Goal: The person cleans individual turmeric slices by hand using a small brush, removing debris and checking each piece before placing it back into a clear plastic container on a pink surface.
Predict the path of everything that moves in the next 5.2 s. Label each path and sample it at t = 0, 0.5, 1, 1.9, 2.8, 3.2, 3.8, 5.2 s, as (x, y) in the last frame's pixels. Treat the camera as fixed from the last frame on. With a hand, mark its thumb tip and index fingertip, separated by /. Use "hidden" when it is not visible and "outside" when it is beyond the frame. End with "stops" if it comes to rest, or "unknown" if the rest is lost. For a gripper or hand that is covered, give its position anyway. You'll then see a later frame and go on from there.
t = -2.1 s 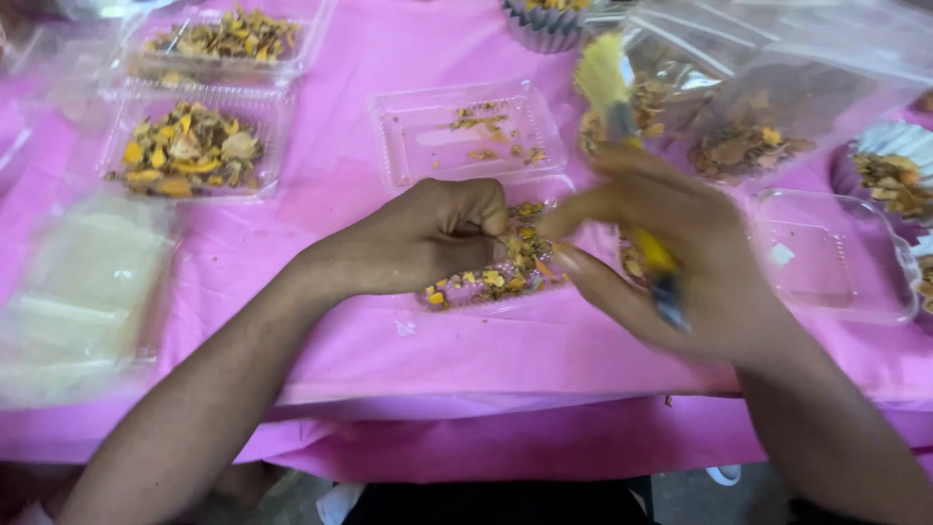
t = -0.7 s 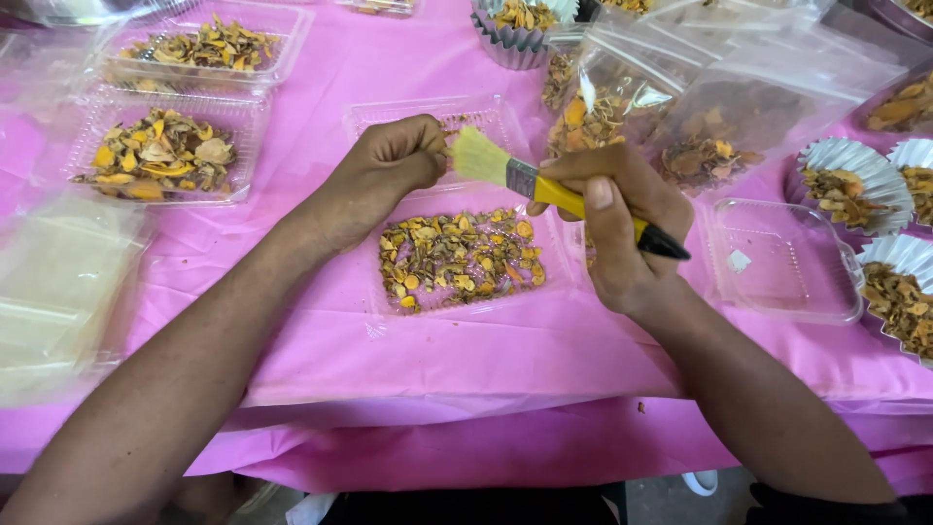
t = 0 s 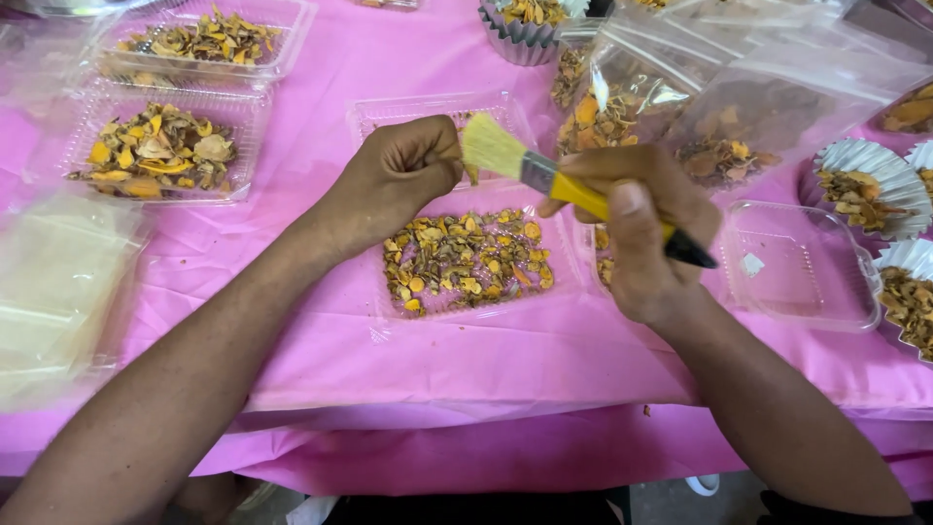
yellow-handled brush: (582, 195) (582, 212) (610, 170) (563, 204) (541, 224) (545, 224) (572, 192) (594, 235)
dried turmeric slice: (471, 172) (470, 152) hidden hidden hidden hidden hidden hidden
dried turmeric slice: hidden hidden hidden hidden hidden (483, 236) (505, 193) (488, 187)
left hand: (455, 168)/(432, 182) (465, 155)/(453, 174) (504, 223)/(497, 227) (472, 233)/(484, 218) (424, 263)/(425, 280) (463, 247)/(458, 256) (501, 174)/(507, 202) (479, 174)/(451, 204)
right hand: (615, 188)/(563, 178) (596, 193)/(557, 206) (577, 182)/(568, 187) (553, 212)/(532, 222) (533, 235)/(515, 236) (523, 244)/(510, 237) (544, 206)/(543, 208) (585, 214)/(557, 216)

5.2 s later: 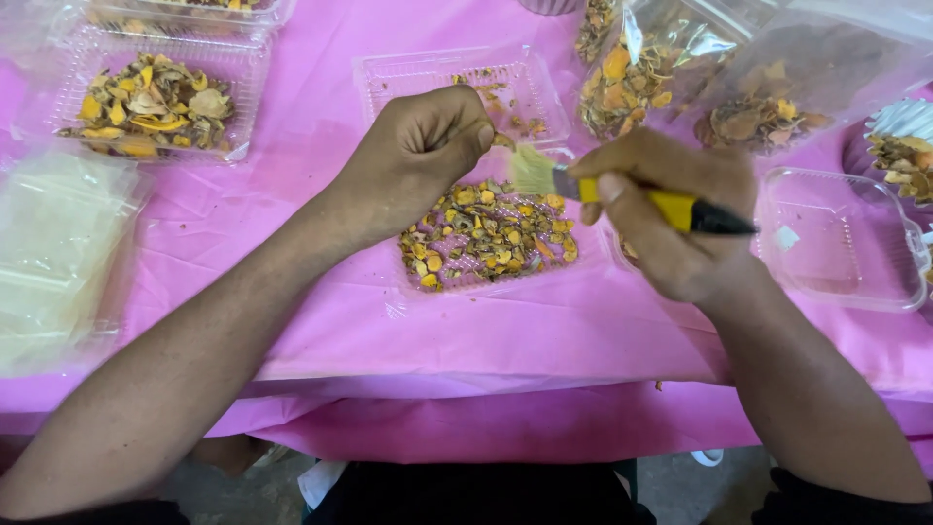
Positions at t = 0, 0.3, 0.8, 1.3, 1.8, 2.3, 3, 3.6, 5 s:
yellow-handled brush: (620, 195) (583, 151) (588, 179) (669, 165) (581, 179) (814, 107) (564, 178) (591, 181) (634, 189)
dried turmeric slice: (503, 141) (523, 160) (524, 168) (504, 139) (535, 179) hidden hidden hidden hidden
dried turmeric slice: hidden hidden hidden hidden hidden hidden (526, 192) (533, 198) (503, 138)
left hand: (493, 126)/(462, 160) (514, 156)/(498, 192) (513, 172)/(497, 189) (482, 146)/(458, 159) (526, 180)/(526, 194) (444, 205)/(484, 190) (513, 199)/(504, 203) (521, 187)/(515, 207) (498, 127)/(462, 160)
right hand: (611, 172)/(579, 175) (534, 185)/(544, 143) (555, 165)/(550, 164) (638, 141)/(610, 128) (542, 189)/(549, 194) (764, 76)/(752, 112) (523, 204)/(536, 193) (558, 185)/(558, 190) (604, 163)/(571, 191)

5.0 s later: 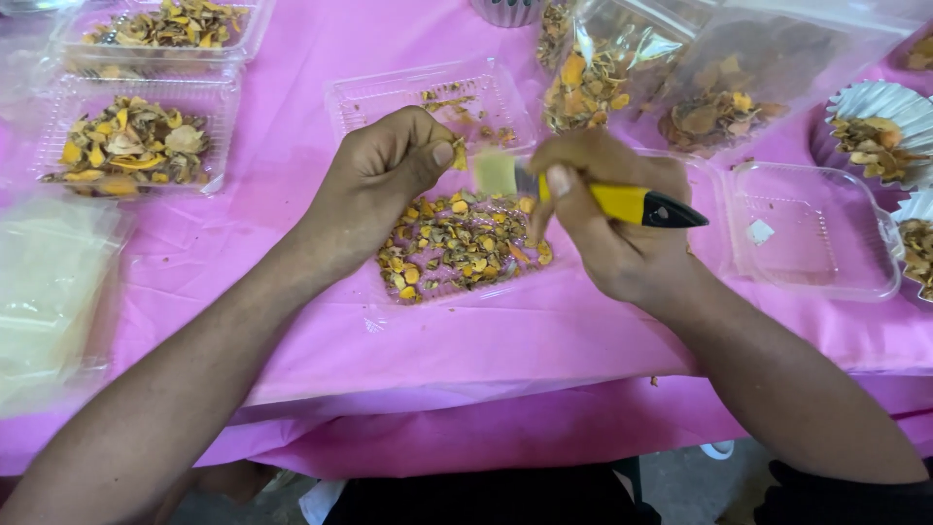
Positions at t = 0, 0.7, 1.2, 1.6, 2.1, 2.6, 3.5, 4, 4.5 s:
yellow-handled brush: (580, 194) (535, 208) (557, 198) (541, 204) (569, 156) (763, 72) (545, 178) (525, 186) (512, 190)
dried turmeric slice: (458, 153) (488, 188) (438, 152) (445, 145) (470, 158) hidden hidden hidden hidden
left hand: (451, 144)/(422, 177) (484, 192)/(485, 190) (451, 157)/(424, 173) (440, 143)/(428, 160) (457, 165)/(450, 180) (484, 223)/(477, 210) (437, 246)/(434, 246) (446, 223)/(475, 211) (458, 244)/(465, 244)
right hand: (547, 172)/(523, 200) (493, 205)/(494, 218) (557, 195)/(524, 165) (537, 202)/(500, 185) (539, 165)/(513, 150) (712, 78)/(695, 70) (533, 187)/(510, 182) (499, 203)/(495, 196) (508, 250)/(495, 223)

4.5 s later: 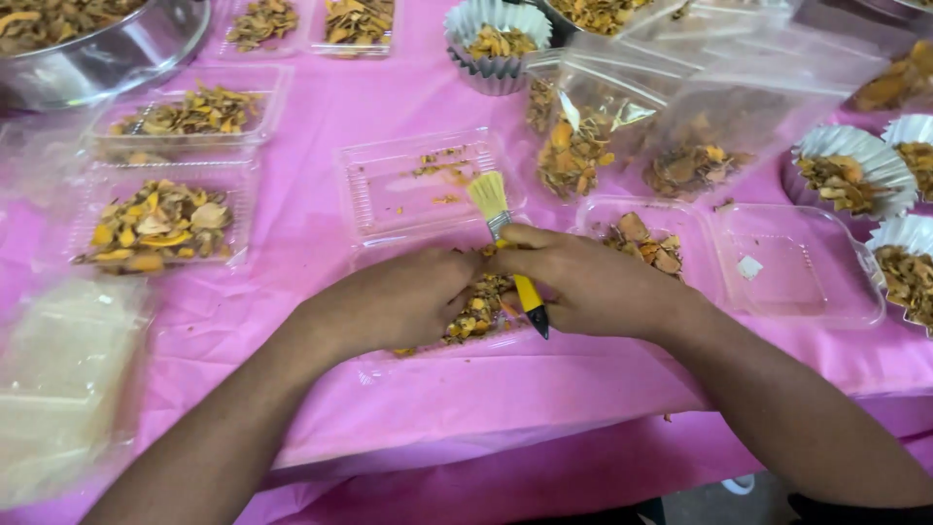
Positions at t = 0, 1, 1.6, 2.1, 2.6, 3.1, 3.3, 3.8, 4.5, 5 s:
yellow-handled brush: (510, 254) (520, 250) (574, 227) (566, 231) (594, 212) (567, 232) (603, 223) (559, 261) (561, 236) (560, 239)
dried turmeric slice: hidden (508, 258) (472, 216) (470, 213) (476, 206) (470, 216) (474, 213) (447, 197) hidden hidden
left hand: (463, 304)/(468, 303) (498, 245)/(487, 257) (461, 224)/(457, 237) (466, 215)/(464, 231) (463, 203)/(458, 224) (468, 207)/(467, 227) (467, 203)/(465, 223) (453, 193)/(450, 209) (485, 240)/(481, 210) (498, 283)/(496, 251)
right hand: (510, 308)/(497, 283) (492, 275)/(495, 267) (570, 216)/(540, 202) (560, 210)/(527, 209) (589, 197)/(546, 192) (568, 212)/(529, 200) (602, 211)/(556, 194) (564, 262)/(525, 235) (548, 237)/(516, 232) (548, 233)/(518, 233)

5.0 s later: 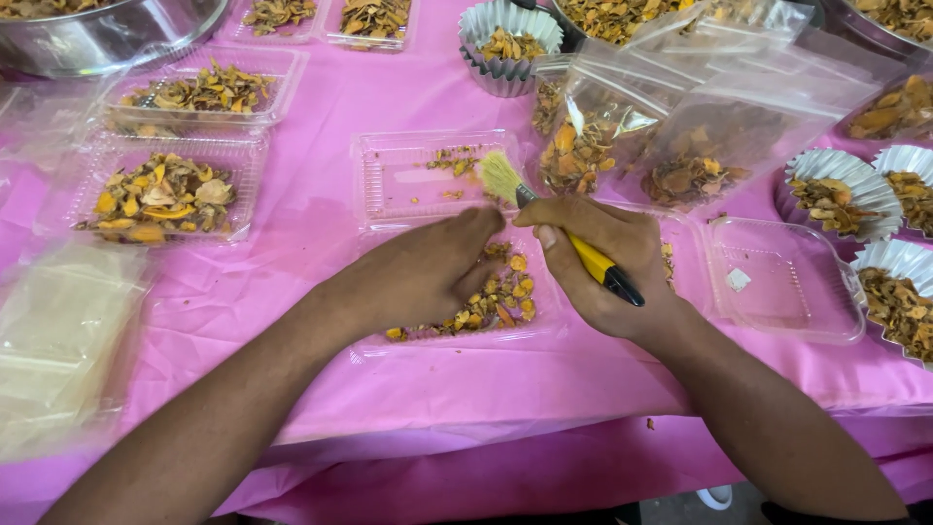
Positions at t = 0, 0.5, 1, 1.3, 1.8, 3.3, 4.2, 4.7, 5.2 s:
dried turmeric slice: hidden hidden hidden hidden hidden (498, 252) (501, 250) (490, 234) (475, 192)
left hand: (495, 273)/(494, 242) (455, 270)/(472, 228) (482, 307)/(486, 282) (460, 285)/(478, 264) (467, 299)/(472, 281) (486, 259)/(493, 266) (498, 259)/(499, 266) (486, 238)/(476, 248) (463, 208)/(464, 211)
right hand: (547, 222)/(517, 222) (540, 224)/(510, 225) (545, 223)/(514, 223) (546, 224)/(513, 223) (542, 228)/(509, 226) (518, 252)/(499, 234) (509, 244)/(493, 234) (522, 240)/(499, 239) (579, 220)/(532, 183)

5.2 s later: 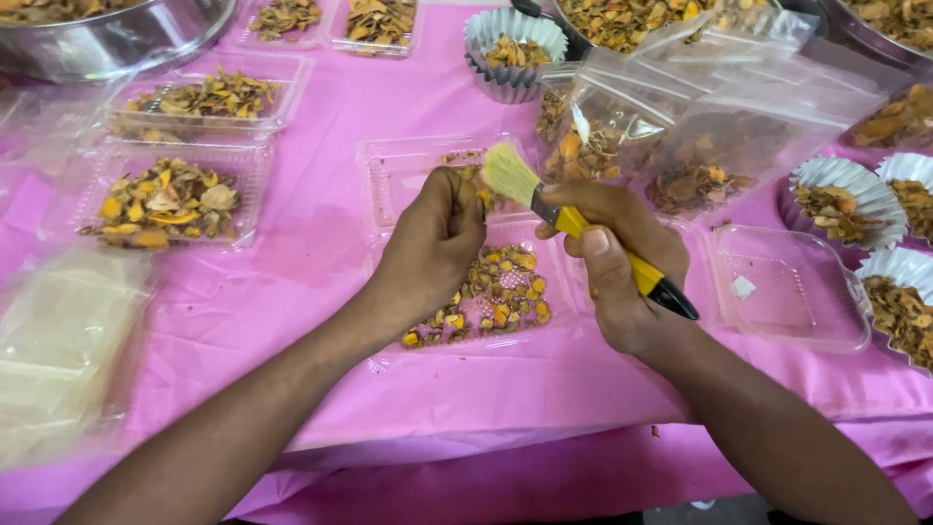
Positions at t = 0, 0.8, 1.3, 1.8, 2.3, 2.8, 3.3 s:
yellow-handled brush: (586, 230) (573, 236) (567, 265) (548, 262) (588, 229) (547, 235) (552, 232)
dried turmeric slice: (484, 198) (478, 201) (468, 187) (465, 197) (474, 196) (510, 239) (515, 240)
left hand: (471, 214)/(473, 217) (474, 199)/(460, 217) (459, 195)/(451, 213) (459, 195)/(456, 213) (464, 204)/(468, 219) (503, 240)/(506, 255) (511, 252)/(511, 275)
right hand: (593, 228)/(544, 191) (564, 243)/(543, 211) (551, 258)/(524, 237) (541, 262)/(514, 237) (578, 248)/(546, 229) (525, 246)/(519, 236) (531, 243)/(538, 239)

